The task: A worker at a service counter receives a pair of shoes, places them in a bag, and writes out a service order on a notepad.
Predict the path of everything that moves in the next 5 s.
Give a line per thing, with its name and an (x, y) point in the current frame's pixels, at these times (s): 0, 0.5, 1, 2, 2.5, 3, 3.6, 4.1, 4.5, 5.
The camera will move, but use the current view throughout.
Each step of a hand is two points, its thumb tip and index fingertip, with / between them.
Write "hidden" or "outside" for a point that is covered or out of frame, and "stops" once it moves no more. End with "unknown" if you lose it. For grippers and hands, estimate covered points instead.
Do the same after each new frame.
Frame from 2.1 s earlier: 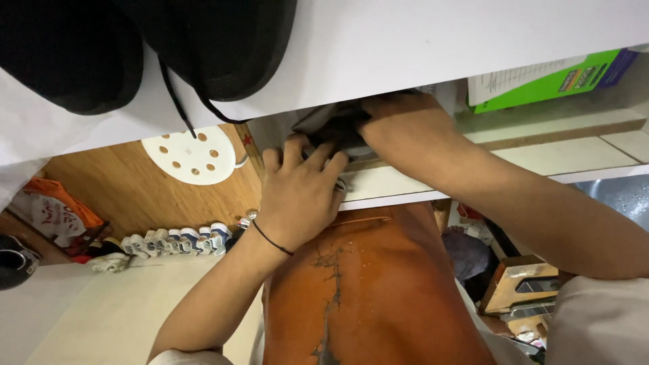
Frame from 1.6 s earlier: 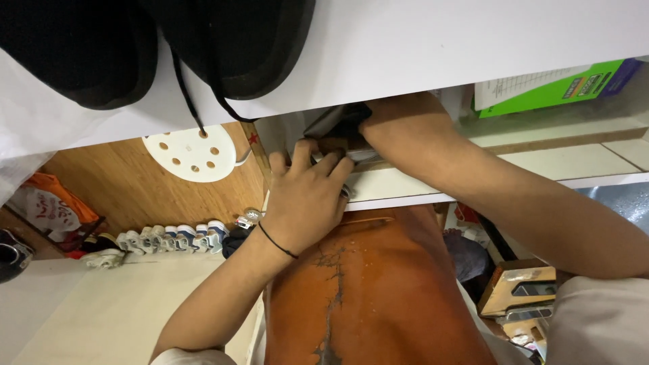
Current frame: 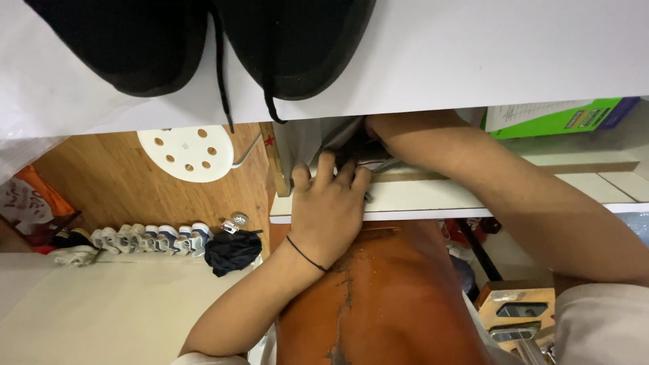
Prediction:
white wooden drawer: (472, 172) (472, 172) (506, 168) (466, 138) (465, 99) hidden hidden hidden hidden hidden
dark pouch: (350, 142) (374, 129) (393, 133) (377, 172) hidden hidden hidden hidden hidden hidden
left hand: (351, 193)/(357, 179) (356, 188)/(361, 160) (357, 165)/(362, 123) (333, 194)/(344, 205) (303, 128)/(326, 130) (337, 237)/(343, 250) outside outside outside unknown
right hand: (381, 135)/(385, 140) (397, 141)/(400, 147) (438, 228)/(438, 192) (496, 132)/(506, 120) (543, 75)/(559, 31) outside outside outside unknown

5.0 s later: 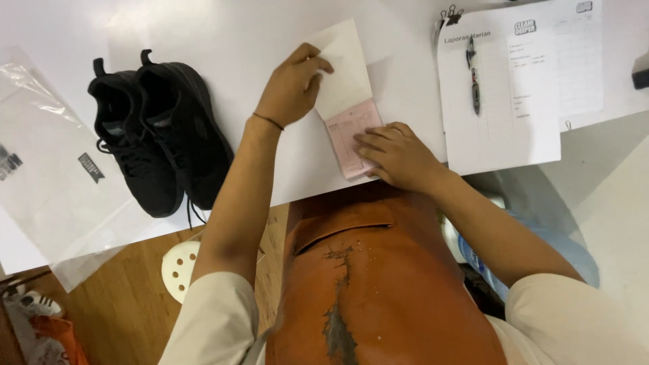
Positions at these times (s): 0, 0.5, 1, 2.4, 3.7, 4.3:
receipt pad with orange cover: (353, 127) (360, 138) (358, 138) (351, 150) (332, 157) hidden
pink receipt slip: (357, 137) (358, 145) (357, 110) (336, 92) (275, 85) outside
white receipt slip: (338, 71) (344, 86) (330, 81) hidden hidden hidden
left hand: (317, 76)/(330, 71) (325, 94)/(344, 97) (343, 139)/(338, 114) (318, 85)/(323, 64) (285, 112)/(293, 109) (280, 128)/(278, 136)
right hand: (367, 172)/(354, 147) (381, 170)/(376, 167) (379, 87)/(378, 84) (338, 118)/(343, 101) (308, 97)/(307, 81) outside

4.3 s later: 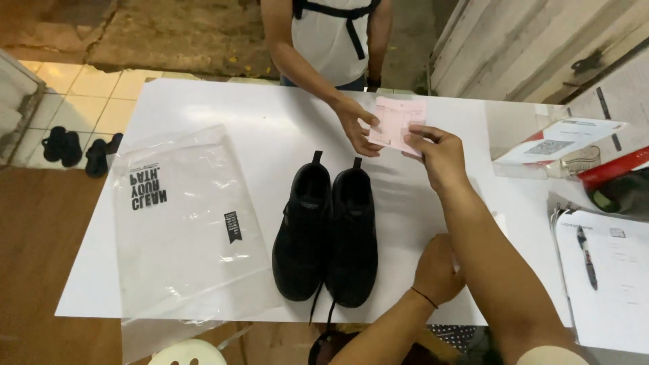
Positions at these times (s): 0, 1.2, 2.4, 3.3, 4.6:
receipt pad with orange cover: hidden (445, 257) (442, 248) (441, 244) (458, 275)
pink receipt slip: (399, 124) (365, 79) hidden hidden hidden
white receipt slip: hidden (433, 212) (459, 208) (499, 224) (499, 224)
stamped cardboard insert: (505, 304) (505, 304) (505, 304) (505, 304) (523, 283)
left hand: (468, 255)/(460, 262) (414, 208)/(407, 195) (432, 251)/(425, 222) (413, 224)/(431, 226) (462, 298)/(449, 288)
right hand: (405, 137)/(408, 129) (435, 227)/(435, 182) (461, 201)/(466, 195) (462, 302)/(466, 251) (570, 309)/(565, 301)

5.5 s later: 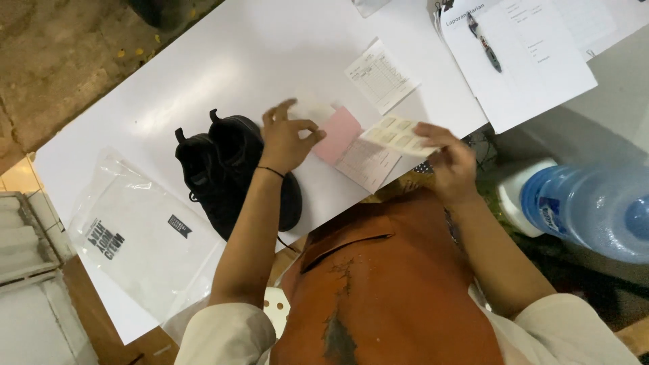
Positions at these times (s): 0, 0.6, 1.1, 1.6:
receipt pad with orange cover: (360, 154) (348, 148) (362, 158) (390, 116)
stamped cardboard insert: (401, 136) (358, 157) hidden hidden
left hand: (324, 132)/(318, 129) (300, 112)/(297, 112) (340, 154)/(325, 137) (324, 82)/(338, 87)
right hand: (425, 147)/(422, 146) (378, 177)/(369, 176) (408, 166)/(398, 169) (406, 123)/(406, 104)

